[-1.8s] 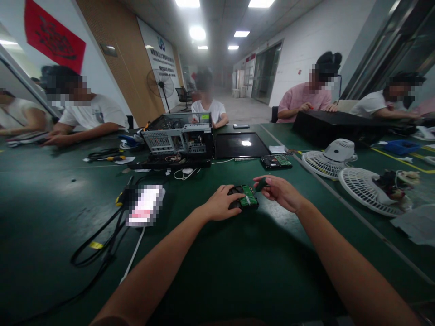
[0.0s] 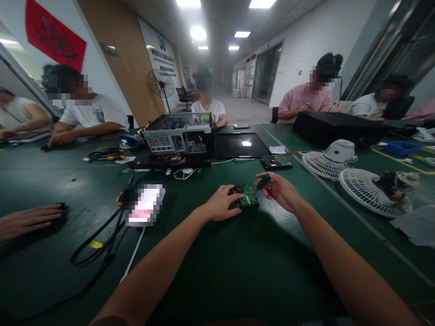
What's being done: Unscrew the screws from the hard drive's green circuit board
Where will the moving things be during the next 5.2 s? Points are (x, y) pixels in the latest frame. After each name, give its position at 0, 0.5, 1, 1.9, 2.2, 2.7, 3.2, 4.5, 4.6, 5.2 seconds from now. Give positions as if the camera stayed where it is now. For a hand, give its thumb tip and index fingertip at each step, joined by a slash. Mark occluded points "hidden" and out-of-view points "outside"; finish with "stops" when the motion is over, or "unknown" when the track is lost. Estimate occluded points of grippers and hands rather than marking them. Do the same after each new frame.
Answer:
green-handled screwdriver: (263, 182) (264, 184) (262, 183) (282, 175) (290, 178) (277, 186) (280, 186) (260, 197) stops
right hand: (269, 173)/(259, 176) (268, 175)/(265, 179) (262, 179)/(261, 179) (272, 173)/(276, 173) (286, 175)/(285, 172) (273, 186)/(272, 182) (277, 186)/(276, 184) (253, 200)/(252, 200) stops

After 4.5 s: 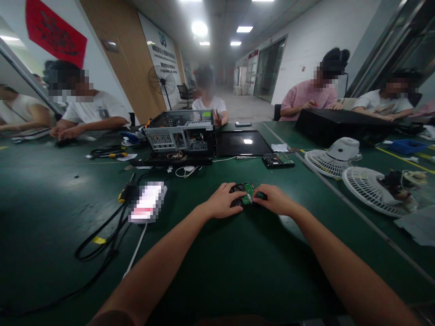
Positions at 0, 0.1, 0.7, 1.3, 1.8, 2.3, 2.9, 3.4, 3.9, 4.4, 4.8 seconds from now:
green-handled screwdriver: (261, 195) (261, 194) (261, 195) (276, 178) (269, 180) (270, 179) (265, 182) (264, 182) stops
right hand: (254, 198)/(253, 198) (255, 199)/(253, 199) (255, 200)/(254, 199) (267, 175)/(266, 176) (263, 178)/(263, 182) (262, 178)/(263, 182) (273, 171)/(258, 177) (268, 174)/(258, 180) (269, 173)/(259, 182) (266, 176)/(257, 182) (267, 176)/(256, 177)

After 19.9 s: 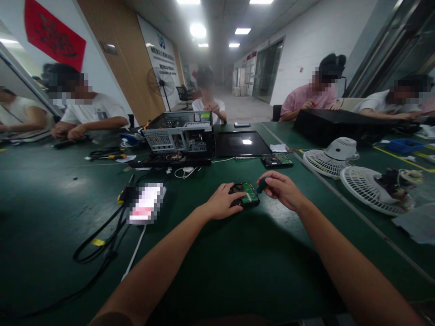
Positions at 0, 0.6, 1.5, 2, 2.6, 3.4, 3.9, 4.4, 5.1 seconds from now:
green-handled screwdriver: (262, 186) (262, 185) (262, 184) (260, 186) (262, 186) (260, 183) (263, 180) (296, 175) (279, 186)
right hand: (265, 180)/(262, 179) (266, 179)/(260, 180) (267, 176)/(260, 180) (264, 180)/(258, 182) (265, 179)/(259, 183) (260, 190)/(256, 182) (260, 187)/(261, 181) (287, 172)/(286, 170) (276, 186)/(275, 185)

